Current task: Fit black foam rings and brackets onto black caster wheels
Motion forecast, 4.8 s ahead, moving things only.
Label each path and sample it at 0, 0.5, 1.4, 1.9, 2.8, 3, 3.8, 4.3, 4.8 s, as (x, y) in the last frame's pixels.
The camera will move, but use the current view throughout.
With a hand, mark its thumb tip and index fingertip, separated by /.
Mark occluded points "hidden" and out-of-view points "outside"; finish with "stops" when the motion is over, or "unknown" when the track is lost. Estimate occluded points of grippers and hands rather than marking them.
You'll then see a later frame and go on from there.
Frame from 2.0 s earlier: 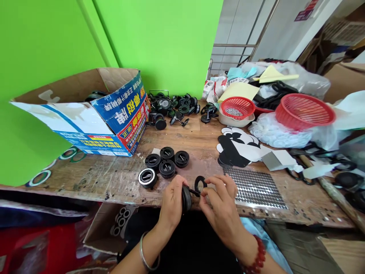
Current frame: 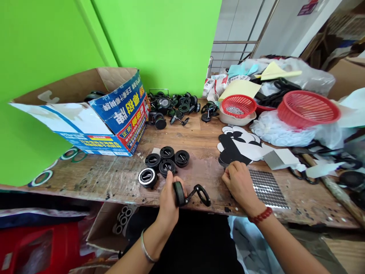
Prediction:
black caster wheel with ring bracket: (185, 195) (184, 197) (187, 194) (185, 194) (181, 197) (176, 200) (158, 223) (161, 215) (162, 187)
left hand: (173, 169)/(181, 191) (173, 172)/(182, 192) (176, 169)/(183, 189) (171, 170)/(181, 189) (167, 173)/(176, 191) (166, 176)/(171, 194) (150, 191)/(172, 185) (148, 195)/(166, 185) (137, 184)/(137, 175)
right hand: (227, 171)/(225, 175) (195, 199)/(190, 205) (227, 168)/(226, 174) (218, 176)/(218, 180) (196, 210)/(190, 195) (196, 211)/(191, 200) (178, 218)/(169, 211) (158, 212)/(154, 201) (165, 194)/(162, 178)

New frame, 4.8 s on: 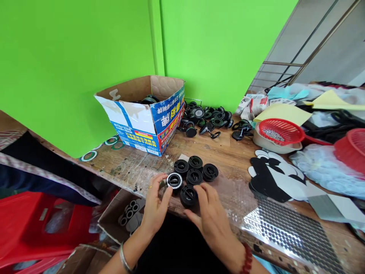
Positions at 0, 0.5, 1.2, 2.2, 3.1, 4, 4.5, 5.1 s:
black-green caster wheel with ring bracket: (209, 129) (209, 129) (215, 137) (216, 235) (222, 243) (219, 240) (218, 233) (225, 235)
left hand: (168, 186)/(167, 177) (175, 182)/(173, 169) (161, 167)/(165, 165) (223, 214)/(224, 227) (222, 212)/(227, 227) (224, 208)/(228, 225) (223, 203)/(226, 217) (223, 208)/(225, 219)
right hand: (190, 204)/(191, 187) (199, 184)/(203, 178) (223, 141)/(218, 140) (267, 231)/(265, 240) (241, 236)/(242, 244) (262, 242)/(252, 234) (265, 226)/(263, 229) (248, 236)/(245, 244)

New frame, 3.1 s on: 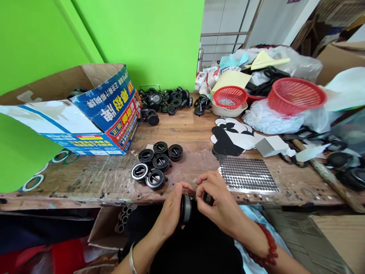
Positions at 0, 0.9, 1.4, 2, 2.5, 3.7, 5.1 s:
black-green caster wheel with ring bracket: (188, 207) (187, 205) (186, 200) (188, 200) (181, 196) (183, 202) (181, 197)
left hand: (181, 183)/(193, 192) (183, 178)/(193, 190) (181, 175)/(190, 185) (180, 179)/(187, 187) unknown
right hand: (200, 195)/(199, 201) (218, 192)/(210, 189) (226, 179)/(224, 182) (206, 193)/(203, 200) (205, 206)/(195, 197) (206, 198)/(202, 184) (219, 183)/(217, 187)

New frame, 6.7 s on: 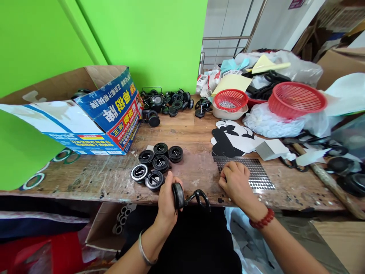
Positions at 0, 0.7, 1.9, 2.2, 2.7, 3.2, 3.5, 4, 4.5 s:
left hand: (174, 170)/(181, 190) (170, 172)/(180, 191) (168, 171)/(178, 190) (167, 171)/(178, 189) (167, 173)/(180, 191) (167, 175)/(181, 191) (168, 177)/(180, 193) (177, 171)/(182, 190) (170, 171)/(179, 190)
right hand: (224, 175)/(222, 178) (202, 191)/(197, 195) (203, 195)/(198, 194) (203, 189)/(203, 195) (203, 193)/(196, 194) (207, 194)/(203, 196) (222, 186)/(219, 186) (223, 173)/(222, 178) (220, 175)/(219, 179)

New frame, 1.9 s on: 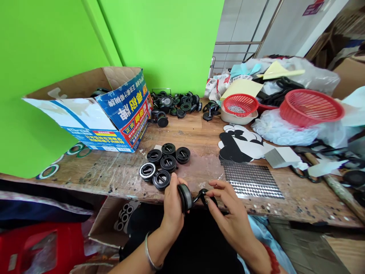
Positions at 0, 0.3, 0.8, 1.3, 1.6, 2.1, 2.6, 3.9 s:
left hand: (177, 171)/(186, 190) (176, 171)/(186, 190) (177, 173)/(187, 192) (177, 174)/(188, 192) (178, 176)/(187, 194) (185, 171)/(189, 191) (179, 172)/(187, 190) (181, 170)/(188, 190)
right hand: (211, 198)/(206, 196) (211, 192)/(211, 198) (211, 196)/(204, 196) (215, 197)/(211, 199) (230, 190)/(226, 190) (230, 178)/(228, 183) (228, 180)/(226, 184) (223, 185)/(211, 184)

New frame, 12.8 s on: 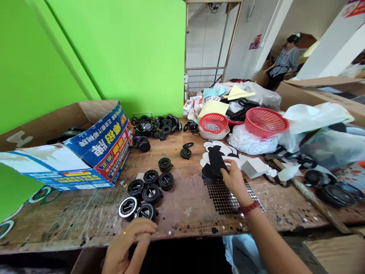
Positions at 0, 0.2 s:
black oval foam pad: (217, 162) (205, 170)
right hand: (218, 167)/(221, 162) (208, 180)/(214, 171)

